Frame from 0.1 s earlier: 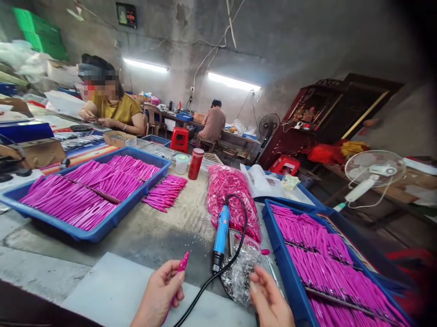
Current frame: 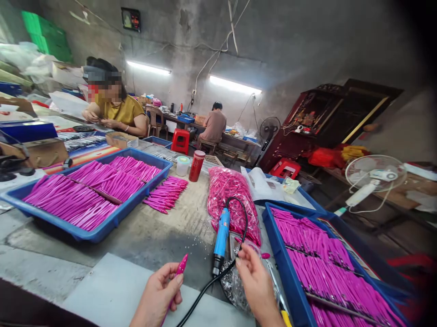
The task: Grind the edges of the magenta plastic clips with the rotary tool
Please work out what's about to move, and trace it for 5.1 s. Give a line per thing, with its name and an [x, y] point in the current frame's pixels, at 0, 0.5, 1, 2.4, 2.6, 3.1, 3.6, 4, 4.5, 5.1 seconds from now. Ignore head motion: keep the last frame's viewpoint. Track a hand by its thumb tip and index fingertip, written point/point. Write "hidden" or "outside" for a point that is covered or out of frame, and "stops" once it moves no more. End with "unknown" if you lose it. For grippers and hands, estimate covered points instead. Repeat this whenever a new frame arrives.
magenta plastic clip: [180, 270] [171, 271] [168, 264] [183, 259] [184, 259] [191, 257] [189, 248] [190, 255] [192, 254] [188, 247]
blue corded rotary tool: [221, 239] [220, 238] [240, 236] [246, 232] stops
left hand: [188, 272]/[184, 271] [179, 273]/[175, 274] [176, 269]/[174, 266] [184, 259]/[184, 264] [185, 259]/[183, 265] [188, 258]/[187, 263] [189, 248]/[189, 252] [188, 255]/[186, 262] [188, 254]/[186, 263] [186, 247]/[187, 252]
right hand: [238, 256]/[239, 246] [218, 233]/[224, 228] [238, 226]/[239, 219] [245, 228]/[241, 226] stops

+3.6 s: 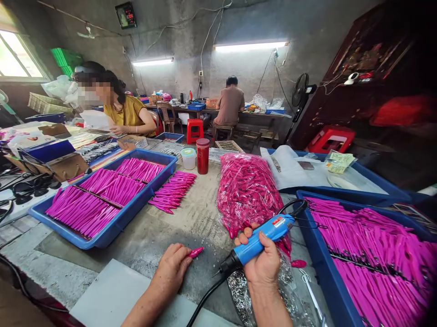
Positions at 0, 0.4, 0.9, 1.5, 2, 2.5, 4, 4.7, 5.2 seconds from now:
magenta plastic clip: [193, 254] [197, 260] [199, 259] [193, 252] [191, 255] [192, 252] [192, 248] stops
left hand: [193, 255]/[194, 258] [194, 261]/[194, 268] [194, 260]/[193, 269] [190, 253]/[193, 257] [188, 255]/[189, 259] [188, 253]/[188, 259] [187, 250]/[187, 257] [187, 248]/[188, 251] [187, 249]/[186, 257]

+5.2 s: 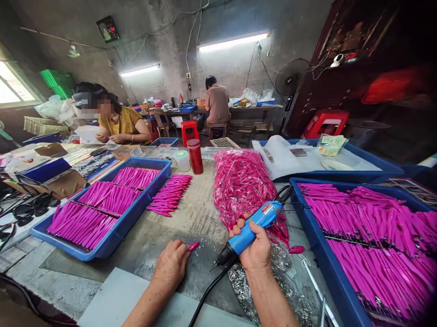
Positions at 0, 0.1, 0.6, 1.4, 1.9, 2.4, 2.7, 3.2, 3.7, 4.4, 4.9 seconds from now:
magenta plastic clip: [191, 248] [191, 248] [185, 242] [191, 244] [187, 241] [190, 244] [190, 244] [191, 244] [185, 239] [180, 256] [189, 249]
left hand: [188, 250]/[188, 258] [188, 250]/[188, 258] [184, 245]/[185, 250] [186, 248]/[186, 254] [185, 244]/[187, 248] [186, 247]/[187, 253] [186, 247]/[187, 254] [188, 246]/[189, 253] [185, 242]/[186, 247] [189, 244]/[186, 253] [186, 251]/[188, 257]
right hand: [252, 222]/[248, 218] [251, 221]/[247, 217] [251, 220]/[247, 217] [250, 220]/[247, 217] [250, 221]/[248, 217] [250, 221]/[247, 217] [250, 221]/[247, 217] [249, 220]/[246, 216] [249, 220]/[246, 216] [250, 220]/[246, 216] [243, 226]/[243, 220]

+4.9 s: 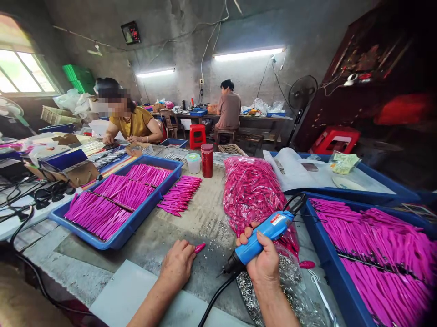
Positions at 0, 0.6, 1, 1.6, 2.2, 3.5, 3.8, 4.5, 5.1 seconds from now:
magenta plastic clip: [197, 250] [191, 250] [190, 250] [190, 249] [190, 250] [152, 266] [153, 260] [153, 254] [153, 254]
blue corded rotary tool: [259, 241] [221, 214] [213, 210] [208, 210] [197, 205] hidden hidden [279, 243] [279, 243]
left hand: [194, 251]/[195, 258] [195, 253]/[197, 260] [194, 254]/[197, 260] [194, 254]/[197, 261] [195, 255]/[198, 260] [160, 259]/[158, 268] [154, 255]/[159, 262] [208, 256]/[217, 251] [195, 252]/[206, 246]
right hand: [258, 233]/[256, 227] [211, 213]/[218, 205] [201, 211]/[209, 205] [194, 212]/[202, 205] [185, 212]/[191, 207] unknown

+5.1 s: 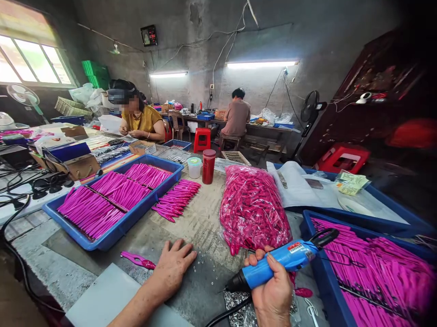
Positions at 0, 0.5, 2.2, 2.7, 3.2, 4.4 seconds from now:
magenta plastic clip: hidden hidden hidden [168, 220] [184, 212] [180, 251]
left hand: [185, 262]/[197, 257] [181, 274]/[197, 267] [167, 206]/[172, 204] [171, 203]/[175, 202] [177, 214]/[180, 214] [171, 253]/[175, 257]

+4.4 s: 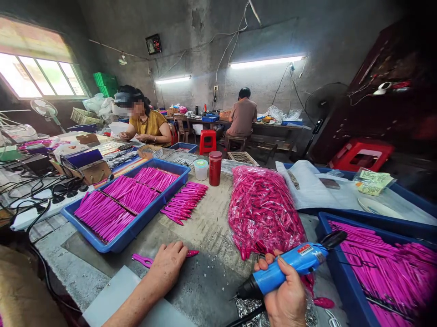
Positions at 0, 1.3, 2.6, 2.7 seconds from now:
left hand: [181, 256]/[185, 260] [191, 254]/[191, 259] stops

